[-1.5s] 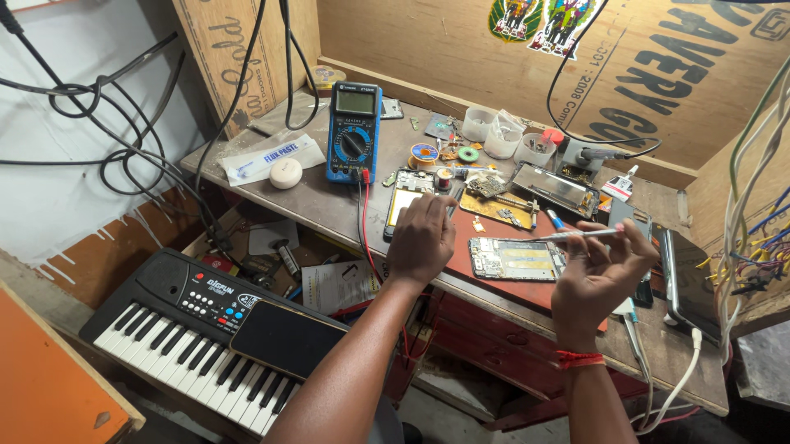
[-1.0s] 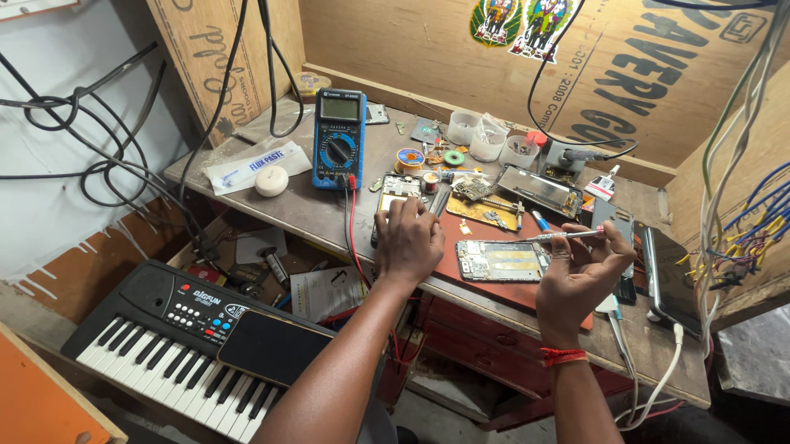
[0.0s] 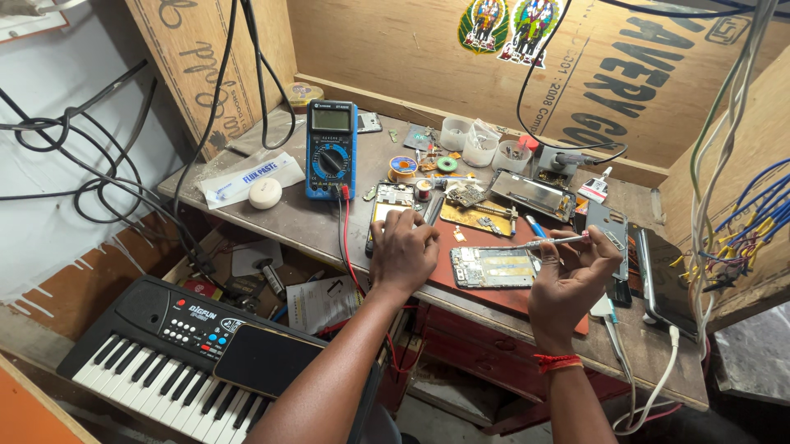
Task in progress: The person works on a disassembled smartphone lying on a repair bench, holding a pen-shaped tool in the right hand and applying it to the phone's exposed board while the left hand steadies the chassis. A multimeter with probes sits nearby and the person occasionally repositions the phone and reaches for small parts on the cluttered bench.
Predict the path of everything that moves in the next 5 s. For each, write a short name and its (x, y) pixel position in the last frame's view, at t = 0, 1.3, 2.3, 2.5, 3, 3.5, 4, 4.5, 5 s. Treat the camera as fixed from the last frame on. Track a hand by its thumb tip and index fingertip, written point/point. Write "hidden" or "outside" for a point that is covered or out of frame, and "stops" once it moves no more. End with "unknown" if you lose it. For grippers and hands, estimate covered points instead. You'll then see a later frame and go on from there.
silver precision screwdriver: (555, 241) (553, 244) (550, 242) (541, 239) (495, 230) (466, 226) (471, 223) (529, 238) (528, 241)
right hand: (547, 241)/(586, 230) (543, 245)/(583, 233) (539, 244)/(579, 230) (530, 240)/(570, 224) (492, 232)/(523, 212) (458, 232)/(476, 210) (468, 227)/(492, 208) (523, 238)/(560, 227) (524, 240)/(556, 230)

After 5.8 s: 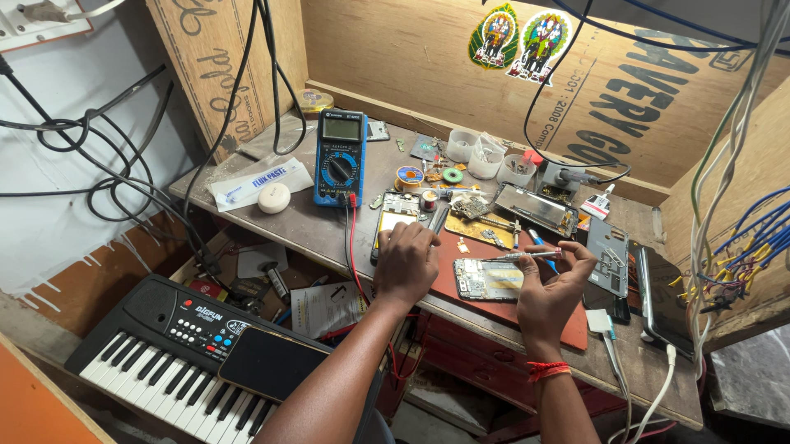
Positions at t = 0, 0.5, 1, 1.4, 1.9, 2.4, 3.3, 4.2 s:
silver precision screwdriver: (528, 255) (527, 255) (509, 245) (499, 233) (495, 234) (495, 231) (494, 234) (488, 231)
right hand: (526, 254)/(557, 245) (523, 255)/(556, 246) (507, 243)/(529, 222) (495, 233)/(509, 199) (487, 234)/(498, 198) (491, 233)/(499, 193) (489, 230)/(497, 192) (483, 230)/(488, 196)

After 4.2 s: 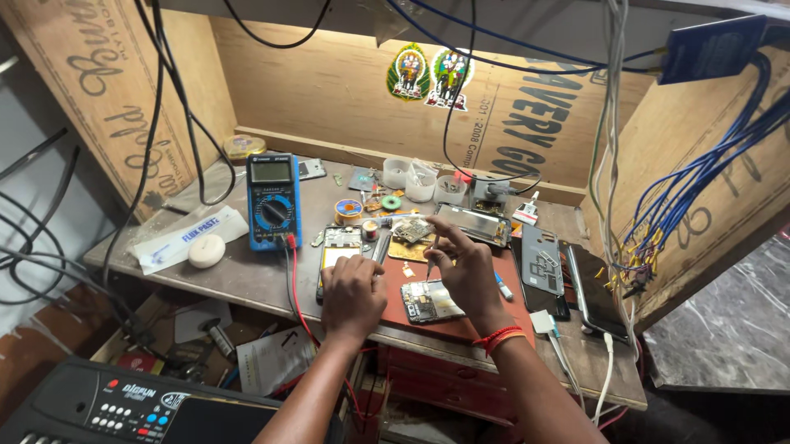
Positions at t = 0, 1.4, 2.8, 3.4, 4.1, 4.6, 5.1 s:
silver precision screwdriver: (433, 250) (434, 252) (534, 260) (480, 284) (471, 287) (464, 281) (460, 282)
small white and gold phone component: (407, 270) (407, 270) hidden (422, 272) (425, 272) (419, 285) (420, 286)
left hand: (379, 276)/(379, 273) (409, 262)/(408, 260) (408, 258)/(408, 246) (417, 263)/(393, 226) (409, 258)/(392, 224) (401, 286)/(405, 278) (402, 287)/(405, 284)
right hand: (429, 250)/(427, 217) (431, 247)/(431, 215) (553, 246)/(545, 232) (442, 277)/(452, 256) (440, 279)/(442, 267) (442, 284)/(435, 279) (433, 296)/(435, 291)

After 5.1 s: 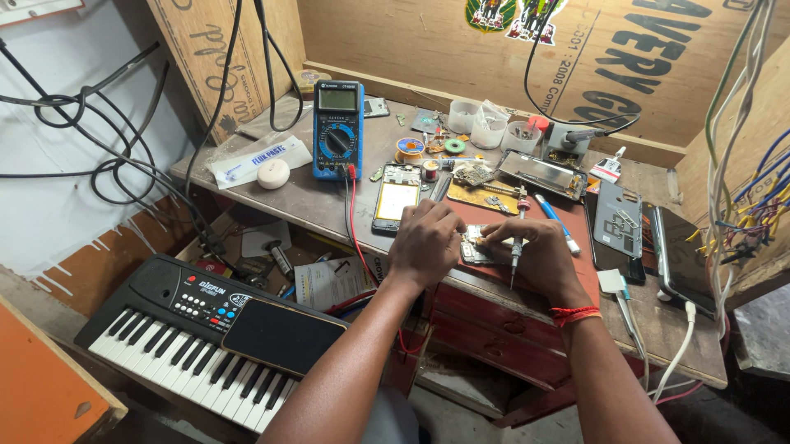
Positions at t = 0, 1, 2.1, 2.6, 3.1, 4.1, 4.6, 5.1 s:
silver precision screwdriver: (517, 237) (515, 238) (520, 238) (553, 235) (537, 202) (522, 210) (518, 208) (542, 197)
right hand: (486, 247)/(489, 243) (485, 246)/(485, 241) (506, 233)/(496, 224) (530, 202)/(517, 201) (549, 207)/(549, 173) (515, 222)/(541, 172) (511, 221)/(539, 170) (528, 199)/(574, 163)

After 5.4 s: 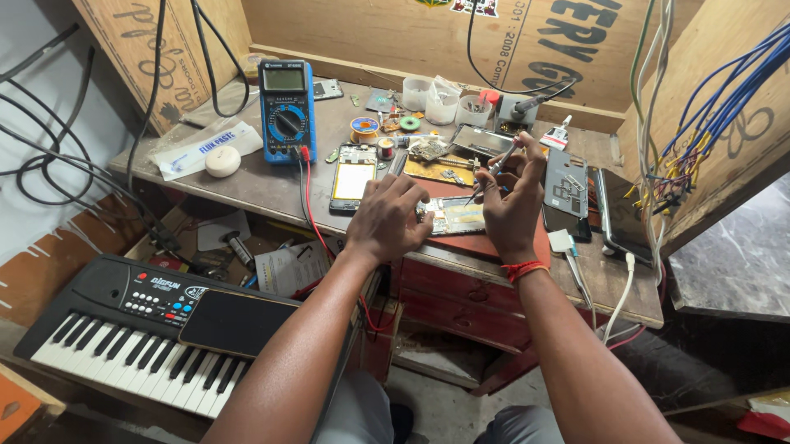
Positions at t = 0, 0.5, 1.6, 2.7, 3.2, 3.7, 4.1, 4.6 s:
silver precision screwdriver: (494, 170) (492, 166) (568, 170) (521, 187) (518, 189) (512, 192) (524, 191) (521, 191)
left hand: (428, 215)/(421, 202) (428, 216)/(419, 200) (433, 231)/(422, 176) (435, 231)/(423, 194) stops
right hand: (483, 170)/(520, 135) (480, 168)/(518, 132) (563, 168)/(618, 153) (524, 182)/(514, 180) (522, 188)/(510, 188) (513, 186)/(504, 187) (531, 190)/(519, 185) (519, 184)/(509, 186)

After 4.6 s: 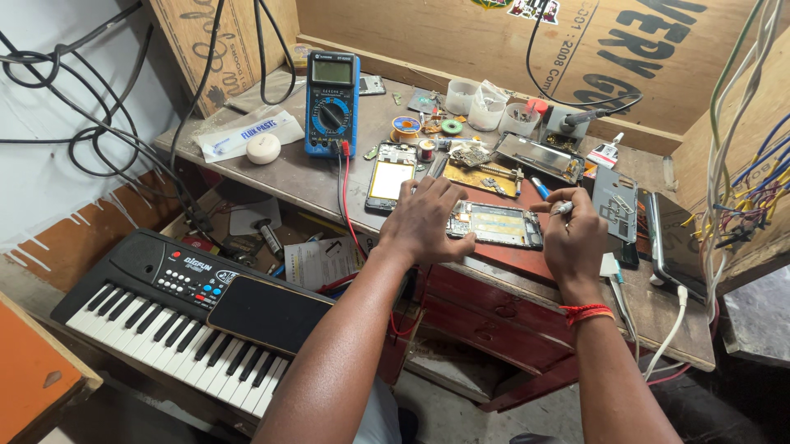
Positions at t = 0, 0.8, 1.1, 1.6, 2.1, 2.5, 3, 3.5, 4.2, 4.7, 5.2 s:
silver precision screwdriver: (562, 207) (606, 201) (601, 206) (586, 201) (599, 202) (585, 198) (586, 197) (571, 202) (523, 166) hidden hidden
small dark and silver phone part: hidden hidden hidden hidden hidden hidden hidden hidden hidden (492, 184) (537, 195)
right hand: (561, 200)/(549, 201) (596, 184)/(580, 182) (581, 187)/(575, 197) (584, 193)/(596, 176) (593, 200)/(605, 180) (574, 198)/(611, 169) (570, 201)/(620, 167) (559, 205)/(595, 171) (521, 179)/(531, 162) (503, 195)/(503, 172) (535, 199)/(534, 190)

